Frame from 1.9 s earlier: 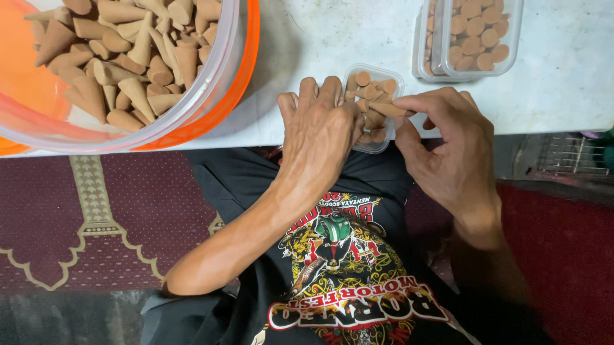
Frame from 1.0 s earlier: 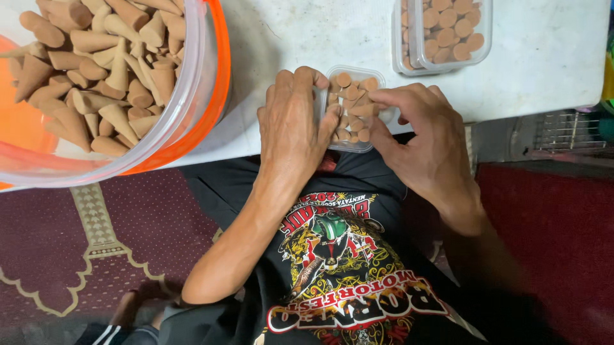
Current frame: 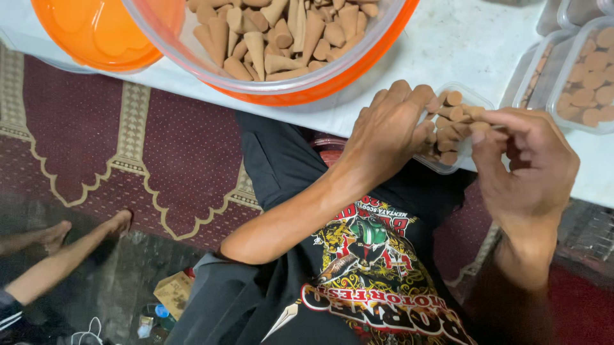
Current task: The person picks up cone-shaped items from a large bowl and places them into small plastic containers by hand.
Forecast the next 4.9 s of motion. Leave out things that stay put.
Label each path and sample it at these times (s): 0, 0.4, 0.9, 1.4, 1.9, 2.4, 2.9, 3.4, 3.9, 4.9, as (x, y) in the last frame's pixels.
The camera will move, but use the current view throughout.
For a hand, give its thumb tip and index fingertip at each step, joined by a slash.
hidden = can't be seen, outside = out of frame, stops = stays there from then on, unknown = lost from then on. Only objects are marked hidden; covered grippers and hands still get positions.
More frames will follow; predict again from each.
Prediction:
brown incense cone: (484, 127) (476, 130) (453, 129) hidden hidden hidden hidden hidden hidden hidden
left hand: (428, 128)/(428, 106) (428, 129)/(439, 114) (434, 125)/(442, 115) (443, 125)/(455, 119) (450, 122)/(464, 112) (453, 118)/(470, 108) (459, 117)/(467, 108) (469, 110)/(457, 111) (483, 103)/(450, 124) (363, 149)/(364, 104)
right hand: (481, 125)/(487, 117) (487, 135)/(497, 124) (456, 129)/(448, 132) (458, 147)/(465, 143) (476, 128)/(480, 131) (462, 148)/(473, 141) (465, 143)/(470, 142) (464, 143)/(470, 136) (469, 132)/(479, 131) (407, 91)/(400, 103)

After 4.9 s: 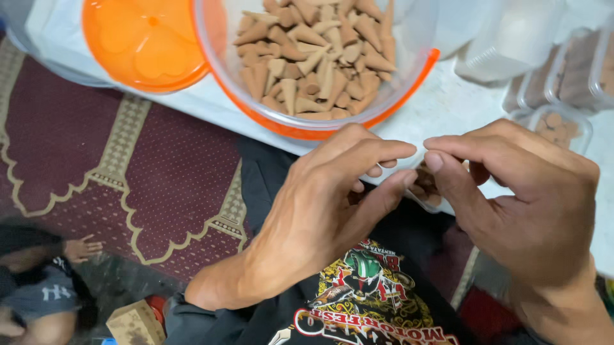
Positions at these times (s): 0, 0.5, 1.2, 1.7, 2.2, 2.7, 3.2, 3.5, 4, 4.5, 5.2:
brown incense cone: hidden hidden hidden (419, 101) (449, 158) (464, 188) (456, 183) (451, 184) (468, 186) hidden hidden
left hand: (408, 182)/(412, 150) (236, 55)/(242, 23) (281, 43)/(299, 21) (405, 91)/(401, 63) (517, 195)/(541, 164) (432, 175)/(451, 147) (451, 162)/(463, 142) (454, 163)/(463, 143) (463, 160)/(472, 137) (526, 169)/(564, 151) (578, 201)/(596, 145)
right hand: (435, 145)/(428, 153) (285, 68)/(300, 74) (327, 71)/(333, 75) (445, 102)/(433, 90) (493, 198)/(522, 170) (462, 196)/(474, 181) (458, 191)/(456, 180) (454, 193)/(452, 188) (477, 194)/(476, 187) (536, 189)/(530, 168) (603, 189)/(609, 134)

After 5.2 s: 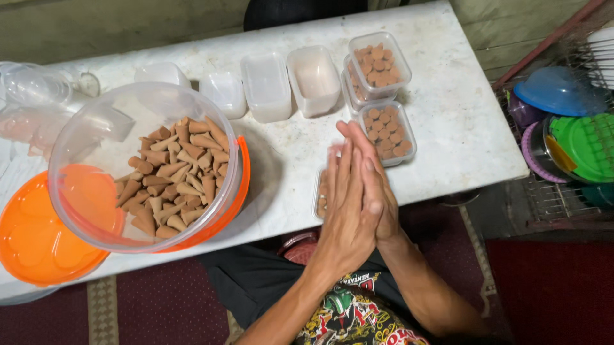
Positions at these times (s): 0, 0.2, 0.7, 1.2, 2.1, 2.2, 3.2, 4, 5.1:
left hand: (349, 180)/(339, 139) (319, 163)/(308, 121) (308, 175)/(301, 118) (317, 167)/(318, 158) (274, 217)/(275, 189) (262, 233)/(266, 202) outside (55, 219)/outside (32, 194)/(19, 156)
right hand: (366, 160)/(356, 123) (350, 195)/(331, 162) (379, 154)/(345, 113) (359, 208)/(361, 187) (337, 184)/(335, 167) (323, 185)/(322, 166) (149, 301)/(101, 263) (160, 177)/(163, 178) (207, 146)/(229, 157)

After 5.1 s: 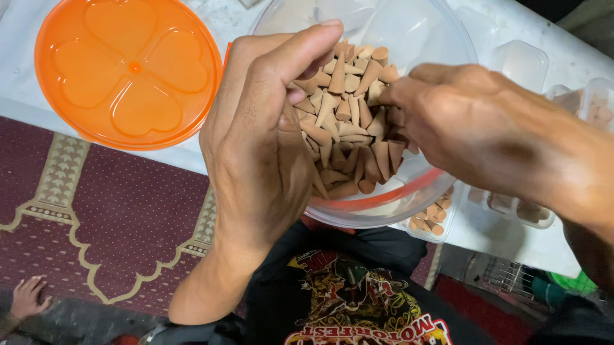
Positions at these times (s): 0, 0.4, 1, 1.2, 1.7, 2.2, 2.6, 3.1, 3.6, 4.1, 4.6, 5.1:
small clear plastic container: (432, 213) (432, 213) (432, 213) (432, 213) (429, 197) (415, 197) (418, 205) (421, 207) (420, 207) (416, 202) (415, 190) (415, 190)
brown incense cone: hidden (320, 150) (507, 191) (519, 209) (455, 230) (457, 222) (460, 220) (455, 222) (449, 224) (439, 219) (441, 208) hidden
left hand: (278, 83)/(331, 31) (292, 105)/(339, 53) (458, 187)/(463, 149) (527, 257)/(551, 243) (432, 168)/(437, 164) (399, 197)/(408, 175) (399, 225)/(399, 184) (436, 219)/(415, 172) (431, 217)/(421, 175) (435, 216)/(421, 172) (438, 208)/(413, 160) (403, 198)/(397, 136)
right hand: (415, 113)/(438, 143) (332, 154)/(366, 161) (494, 191)/(501, 186) (518, 210)/(517, 197) (458, 234)/(466, 234) (459, 230)/(469, 231) (456, 223)/(466, 227) (450, 226)/(460, 229) (446, 229)/(449, 228) (438, 220)/(449, 214) (462, 215)/(464, 210) (484, 181)/(482, 181)

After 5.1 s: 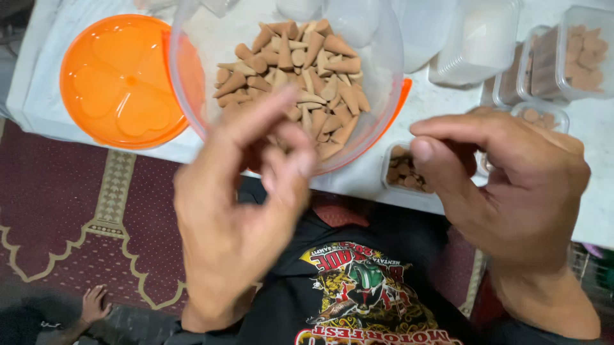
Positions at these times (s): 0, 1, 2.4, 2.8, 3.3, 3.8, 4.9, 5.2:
brown incense cone: hidden (343, 20) (467, 178) (446, 172) (441, 172) (445, 170) hidden hidden
left hand: (304, 151)/(289, 91) (263, 30)/outside (432, 157)/(428, 131) (432, 162)/(427, 134) (432, 164)/(427, 134) (433, 163)/(427, 133) (455, 159)/(456, 126) (482, 163)/(504, 127)
right hand: (415, 133)/(419, 136) (325, 30)/(323, 22) (468, 185)/(486, 178) (447, 178)/(449, 173) (445, 180)/(444, 170) (451, 181)/(447, 168) (462, 181)/(469, 160) (489, 167)/(491, 148)

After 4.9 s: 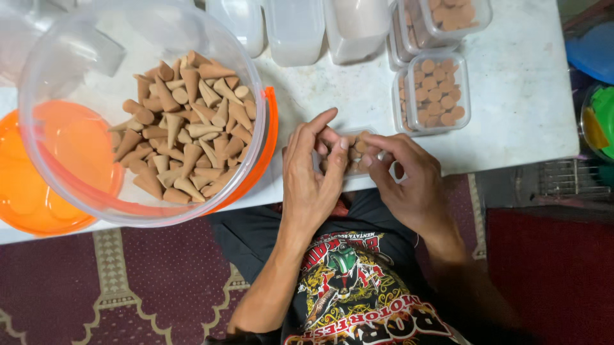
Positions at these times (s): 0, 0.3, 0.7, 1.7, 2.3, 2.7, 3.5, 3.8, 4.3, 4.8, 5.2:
left hand: (344, 141)/(334, 111) (363, 139)/(367, 99) (411, 150)/(394, 94) outside outside outside outside outside outside outside outside
right hand: (367, 156)/(365, 136) (378, 138)/(371, 120) (400, 113)/(393, 73) (161, 174)/(151, 177) (140, 127)/(133, 120) (175, 141)/(174, 135) (184, 125)/(186, 126) (172, 124)/(156, 113) (221, 122)/(237, 106) (215, 139)/(232, 129) (217, 143)/(224, 142)

